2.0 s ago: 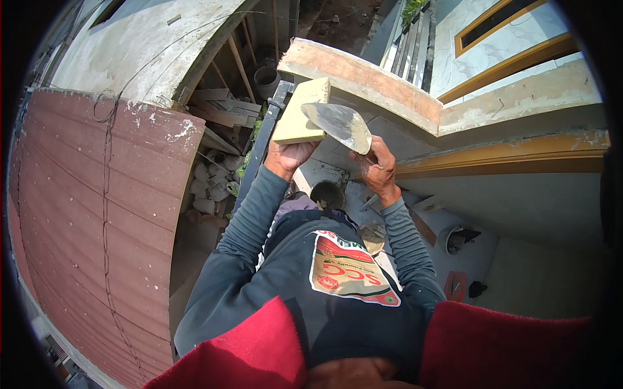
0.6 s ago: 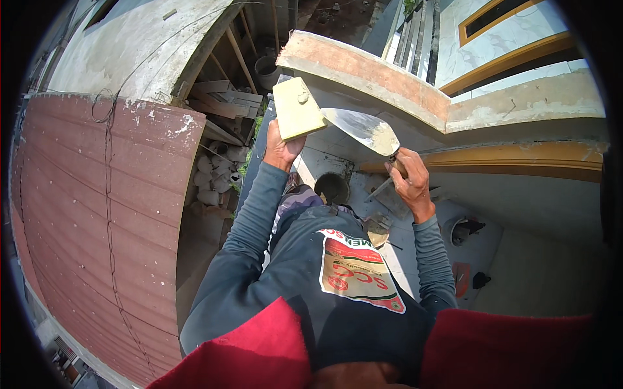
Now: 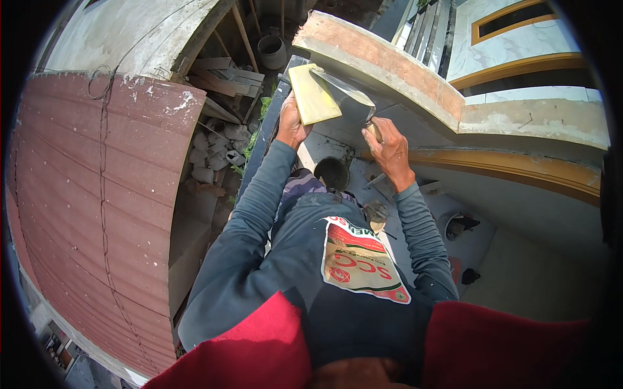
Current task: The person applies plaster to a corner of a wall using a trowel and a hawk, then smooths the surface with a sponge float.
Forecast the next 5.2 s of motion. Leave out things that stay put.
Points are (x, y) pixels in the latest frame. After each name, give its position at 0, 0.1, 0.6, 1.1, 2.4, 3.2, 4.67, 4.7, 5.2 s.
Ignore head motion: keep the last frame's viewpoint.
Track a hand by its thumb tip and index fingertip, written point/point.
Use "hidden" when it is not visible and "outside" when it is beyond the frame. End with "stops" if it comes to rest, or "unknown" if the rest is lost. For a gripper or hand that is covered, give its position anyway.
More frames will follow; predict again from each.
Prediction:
yellow sponge float: (313, 94) (316, 97) (306, 108) (300, 103) (307, 70) (306, 80) (295, 92) (297, 92) (307, 70)
metal trowel with wooden handle: (357, 97) (359, 85) (359, 85) (363, 77) (405, 138) (410, 147) (350, 89) (352, 88) (403, 102)
left hand: (303, 91)/(309, 81) (303, 93)/(312, 84) (294, 104)/(301, 94) (294, 98)/(297, 86) (310, 78)/(297, 67) (309, 82)/(295, 72) (293, 96)/(285, 85) (294, 96)/(287, 85) (308, 78)/(301, 64)
right hand: (369, 132)/(374, 120) (371, 121)/(376, 111) (370, 118)/(376, 108) (375, 116)/(381, 107) (402, 177)/(411, 169) (406, 186)/(413, 178) (363, 124)/(371, 115) (363, 121)/(371, 112) (401, 148)/(411, 142)

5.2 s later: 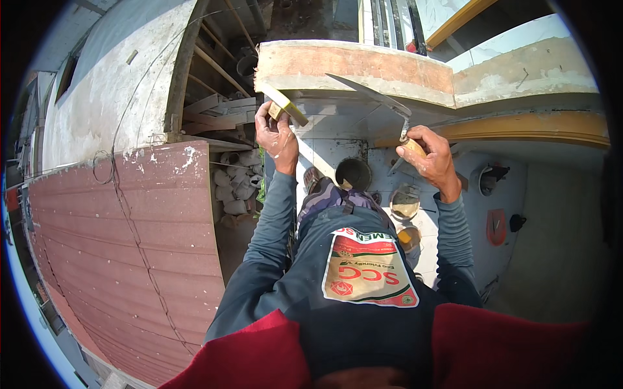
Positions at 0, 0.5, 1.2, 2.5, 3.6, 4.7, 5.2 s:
yellow sponge float: (282, 105) (379, 118) (273, 135) (301, 137) (273, 123) (278, 119) (279, 118)
metal trowel with wooden handle: (387, 102) (441, 121) (328, 110) (337, 112) (360, 99) (338, 117) (338, 106)
left hand: (286, 113)/(274, 102) (372, 125)/(365, 109) (277, 144)/(261, 130) (288, 145)/(295, 128) (266, 122)/(265, 107) (269, 109)/(270, 97) (270, 110)/(271, 97)
right hand: (401, 151)/(410, 140) (439, 171)/(447, 162) (350, 142)/(354, 129) (368, 146)/(371, 132) (381, 146)/(389, 131) (354, 157)/(362, 145) (353, 145)/(360, 134)

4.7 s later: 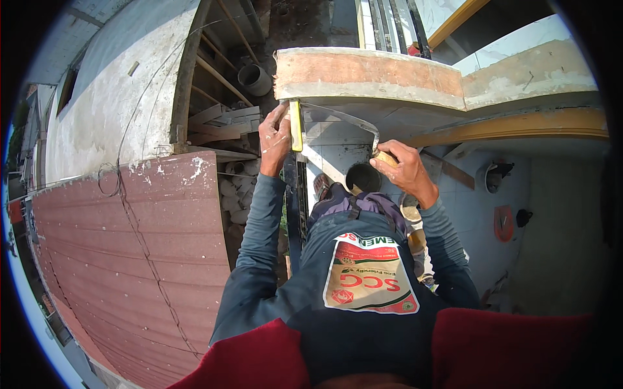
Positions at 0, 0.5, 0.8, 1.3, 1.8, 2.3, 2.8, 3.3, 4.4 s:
yellow sponge float: (296, 125) (297, 125) (297, 125) (297, 123) (283, 120) (277, 128) (295, 140) (306, 130) (355, 108)
metal trowel with wooden handle: (358, 123) (358, 112) (359, 118) (367, 110) (348, 120) (353, 109) (355, 116) (417, 122) (447, 149)
left hand: (287, 116)/(287, 104) (288, 116)/(287, 103) (287, 117)/(287, 104) (288, 112)/(286, 100) (275, 118)/(277, 105) (271, 127)/(270, 113) (291, 136)/(278, 123) (303, 131)/(286, 121) (358, 113)/(345, 104)
right hand: (375, 162)/(382, 150) (373, 150)/(379, 140) (375, 156)/(380, 144) (383, 151)/(389, 139) (366, 155)/(372, 145) (370, 144)/(376, 132) (374, 145)/(379, 134) (427, 159)/(433, 149) (447, 190)/(453, 181)

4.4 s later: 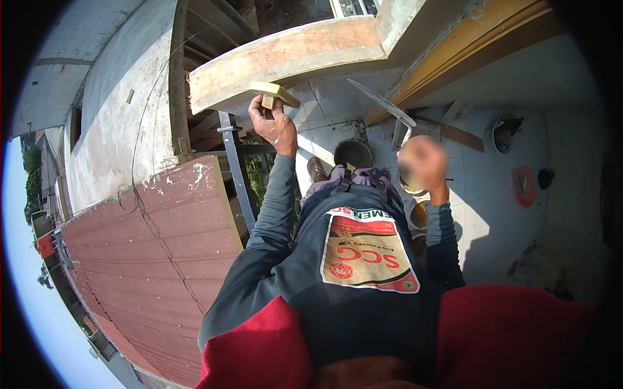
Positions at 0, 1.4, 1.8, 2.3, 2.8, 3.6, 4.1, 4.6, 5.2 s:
yellow sponge float: (274, 94) (312, 155) (311, 156) (304, 152) (308, 152) (321, 146) (320, 145) (341, 136) (229, 125)
metal trowel with wooden handle: (391, 108) (392, 78) (390, 61) (398, 59) (403, 53) (394, 57) (369, 49) (360, 49) (455, 102)
left hand: (279, 98)/(263, 94) (302, 156)/(308, 141) (299, 159)/(304, 140) (293, 157)/(299, 140) (298, 157)/(304, 138) (310, 155)/(317, 132) (307, 153)/(314, 130) (331, 144)/(335, 121) (234, 127)/(220, 126)
right hand: (400, 156)/(407, 144) (419, 109)/(421, 94) (422, 87)/(423, 72) (428, 88)/(429, 72) (438, 88)/(438, 71) (429, 62)/(429, 52) (404, 53)/(407, 49) (411, 64)/(416, 57) (476, 150)/(481, 133)

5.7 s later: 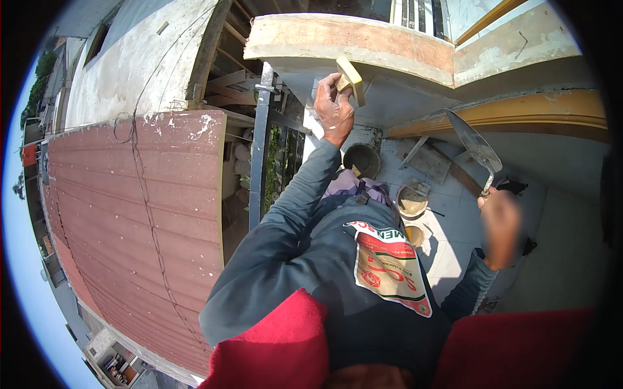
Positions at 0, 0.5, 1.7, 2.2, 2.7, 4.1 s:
yellow sponge float: (350, 80) (319, 69) (308, 126) (293, 124) (292, 122) (242, 115)
metal trowel with wooden handle: (481, 152) (458, 143) (324, 106) (328, 57) (327, 61) (301, 83)
left hand: (341, 88)/(332, 75) (317, 81)/(306, 70) (295, 124)/(302, 110) (282, 123)/(288, 110) (284, 121)/(287, 108) (233, 119)/(233, 104)
right hand: (482, 201)/(490, 189) (463, 192)/(470, 180) (355, 135)/(356, 120) (351, 94)/(355, 81) (351, 97)/(354, 84) (317, 126)/(323, 119)

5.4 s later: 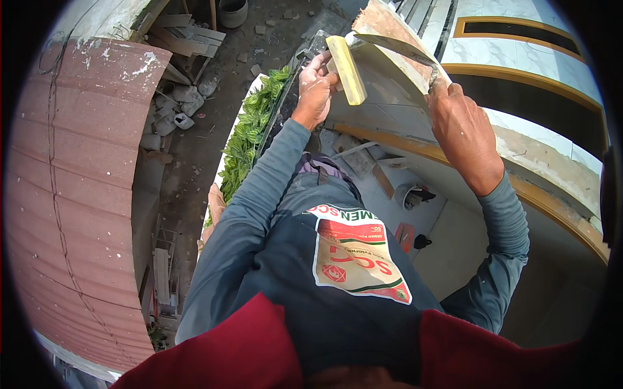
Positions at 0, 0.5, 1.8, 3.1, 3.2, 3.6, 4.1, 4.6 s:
yellow sponge float: (346, 70) (344, 83) (304, 95) (311, 83) (319, 79) (330, 51) (395, 101) (385, 85)
metal trowel with wooden handle: (409, 53) (392, 101) (401, 93) (394, 80) (403, 78) (425, 118) (425, 156) (421, 165)
left hand: (341, 72)/(335, 52) (330, 87)/(344, 73) (288, 94)/(302, 80) (309, 90)/(300, 61) (319, 85)/(307, 56) (330, 62)/(322, 44) (382, 107)/(388, 94) (377, 94)/(378, 80)
right hand: (436, 96)/(446, 91) (402, 141)/(411, 131) (409, 128)/(415, 119) (400, 117)/(405, 108) (410, 120)/(415, 111) (420, 158)/(426, 150) (416, 190)/(417, 183) (409, 197)/(412, 189)

